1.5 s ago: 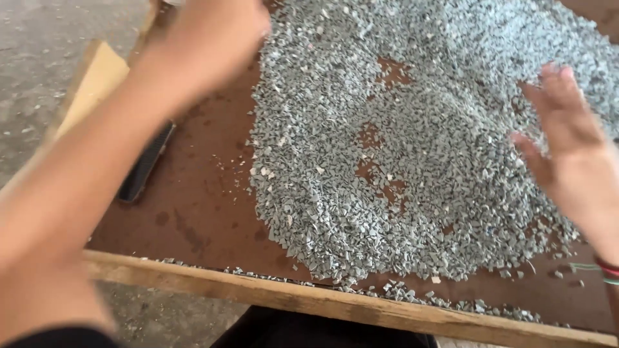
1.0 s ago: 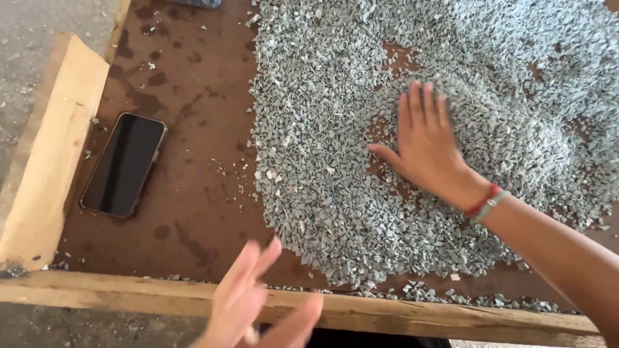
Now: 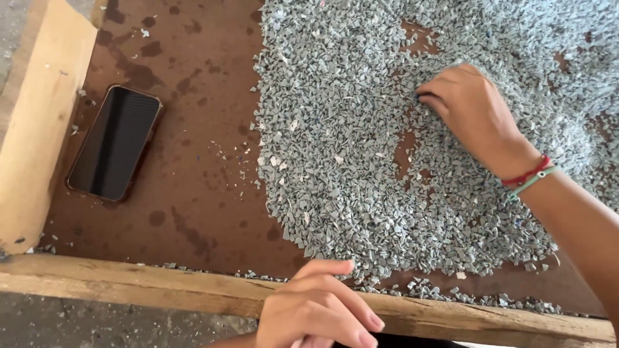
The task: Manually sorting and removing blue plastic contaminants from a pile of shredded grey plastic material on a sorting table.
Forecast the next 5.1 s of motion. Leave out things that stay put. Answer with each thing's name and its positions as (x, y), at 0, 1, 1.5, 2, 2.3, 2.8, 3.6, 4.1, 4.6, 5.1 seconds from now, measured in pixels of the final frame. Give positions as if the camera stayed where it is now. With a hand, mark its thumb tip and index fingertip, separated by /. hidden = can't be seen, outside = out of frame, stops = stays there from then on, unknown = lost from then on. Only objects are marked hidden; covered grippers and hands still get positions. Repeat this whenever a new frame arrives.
pile of shredded grey plastic: (426, 121) (426, 121) (426, 121) (429, 115) (434, 118) (419, 114) (424, 117) (437, 112) stops
small bunch of blue plastic bits: (419, 95) hidden hidden (266, 235) (272, 230) (267, 230) (264, 227) (273, 225) (285, 228) (276, 230)
left hand: (339, 320)/(359, 339) (371, 238)/(386, 235) (343, 222)/(387, 199) (256, 218)/(288, 191) (263, 217)/(292, 192) (255, 221)/(286, 199) (253, 218)/(278, 198) (262, 213)/(287, 193) (275, 221)/(303, 205) (258, 223)/(281, 205)
right hand: (421, 104)/(416, 94) (439, 157)/(444, 163) (390, 277)/(403, 290) (385, 97)/(437, 41) (356, 73)/(388, 34) (357, 223)/(350, 149) (367, 237)/(342, 167) (441, 239)/(426, 224) (543, 76)/(531, 55) (501, 20)/(498, 18)

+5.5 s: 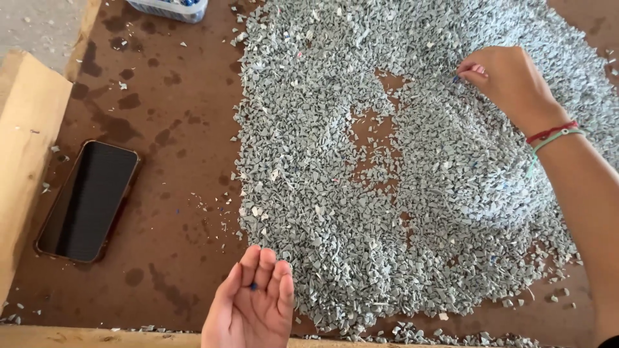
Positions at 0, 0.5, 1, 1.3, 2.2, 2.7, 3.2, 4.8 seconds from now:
small bunch of blue plastic bits: (253, 285) (258, 280) (297, 298) (373, 322) (270, 321) (260, 305) (265, 297) (303, 303)
left hand: (237, 271)/(258, 250) (241, 264)/(260, 242) (287, 272)/(310, 254) (365, 286)/(401, 267) (247, 299)/(282, 255) (241, 282)/(279, 248) (244, 276)/(282, 246) (282, 277)/(317, 243)
right hand: (458, 77)/(458, 75) (488, 69)/(489, 74) (535, 84)/(530, 105) (440, 276)/(442, 288) (506, 179)/(467, 164) (354, 117)/(379, 91) (315, 231)/(323, 158) (424, 171)/(428, 175)

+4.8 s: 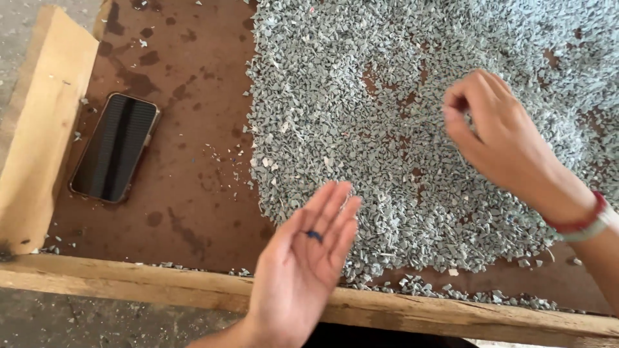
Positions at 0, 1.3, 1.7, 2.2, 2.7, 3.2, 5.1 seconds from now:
pile of shredded grey plastic: (426, 116) (426, 116) (439, 95) (434, 92) (430, 98) (428, 106) (431, 116)
small bunch of blue plastic bits: (314, 236) (302, 232) (294, 231) (282, 235) (280, 240) (283, 248) hidden
left hand: (294, 211)/(329, 181) (283, 211)/(312, 184) (274, 210)/(300, 187) (261, 217)/(281, 191) (259, 221)/(280, 200) (263, 229)/(285, 212) (254, 204)/(244, 181)
right hand: (443, 115)/(447, 121) outside/(609, 60) (513, 14)/(491, 68) outside/(480, 18) outside/(419, 40) outside/(528, 31) (606, 107)/(600, 100)

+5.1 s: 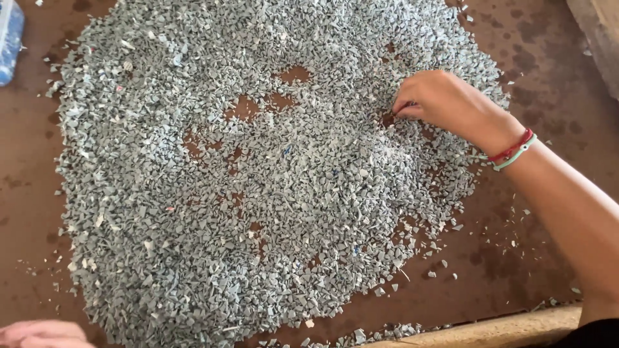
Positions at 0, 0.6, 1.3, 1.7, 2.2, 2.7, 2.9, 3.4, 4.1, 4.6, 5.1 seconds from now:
pile of shredded grey plastic: (266, 155) (266, 155) (266, 155) (266, 155) (243, 193) (224, 224) (224, 224) (225, 225) (227, 236) (217, 237) (217, 237)
left hand: (11, 340)/outside outside/(60, 330) (267, 310)/(303, 287) (111, 333)/(124, 309) (88, 338)/(93, 310) (94, 333)/(97, 311) (88, 335)/(90, 315) (93, 337)/(95, 315) (101, 339)/(104, 322) (95, 339)/(97, 331) (93, 336)/(94, 328)
right hand: (397, 125)/(392, 118) (399, 122)/(398, 119) outside (314, 279)/(281, 264) outside/(249, 310) (336, 234)/(334, 246) (328, 270)/(326, 261) (322, 331)/(276, 291) (299, 283)/(313, 285) (322, 207)/(333, 226) (313, 218)/(316, 226)

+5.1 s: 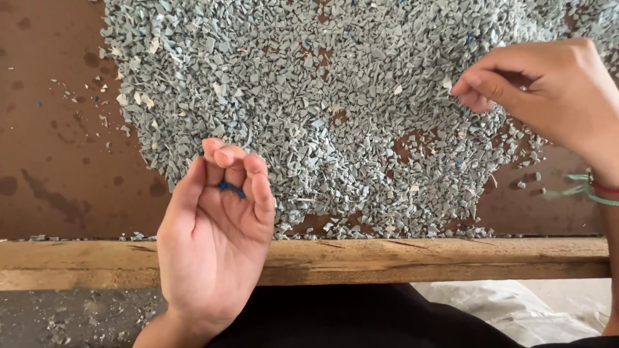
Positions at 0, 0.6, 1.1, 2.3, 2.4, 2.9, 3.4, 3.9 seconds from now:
pile of shredded grey plastic: (343, 82) (343, 82) (343, 82) (343, 82) (343, 82) (327, 61) (321, 62) (334, 56)
small bunch of blue plastic bits: (231, 189) (232, 186) (228, 185) (371, 217) (361, 216) (211, 199) (211, 195) (200, 198)
left hand: (201, 164)/(210, 150) (201, 162)/(209, 153) (197, 162)/(205, 156) (364, 183)/(411, 179) (356, 181)/(390, 184) (193, 169)/(202, 152) (198, 165)/(206, 161) (188, 167)/(204, 160)
right hand: (463, 81)/(456, 95) (488, 59)/(463, 82) (451, 123)/(447, 108) (394, 221)/(392, 211) (415, 209)/(402, 190) (320, 219)/(287, 118) (376, 177)/(378, 79) (373, 83)/(376, 60)

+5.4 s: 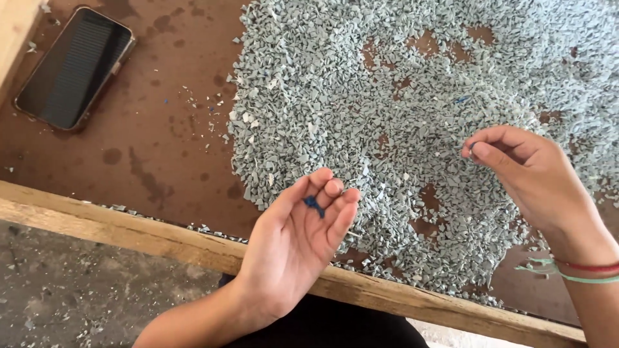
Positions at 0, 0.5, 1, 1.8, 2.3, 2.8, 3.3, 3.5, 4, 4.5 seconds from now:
pile of shredded grey plastic: (416, 121) (416, 121) (416, 121) (394, 126) (399, 124) (394, 119) (403, 128) stops
small bunch of blue plastic bits: (313, 205) (355, 221) (342, 207) (311, 199) (312, 203) (310, 202) (309, 205) (308, 204) (312, 203) (314, 204)
left hand: (306, 178)/(326, 177) (361, 194)/(389, 179) (349, 184)/(376, 163) (300, 175)/(336, 159) (302, 178)/(341, 164) (301, 178)/(340, 167) (300, 181)/(337, 173) (299, 180)/(335, 174) (302, 179)/(337, 177) (304, 180)/(334, 175)
right hand: (475, 145)/(461, 149) (452, 211)/(452, 210) (440, 201)/(441, 188) (389, 262)/(375, 183) (365, 139)/(403, 83) (360, 228)/(363, 144) (439, 96)/(441, 87) (424, 114)/(425, 103) (443, 170)/(445, 153) (446, 169)/(451, 156)

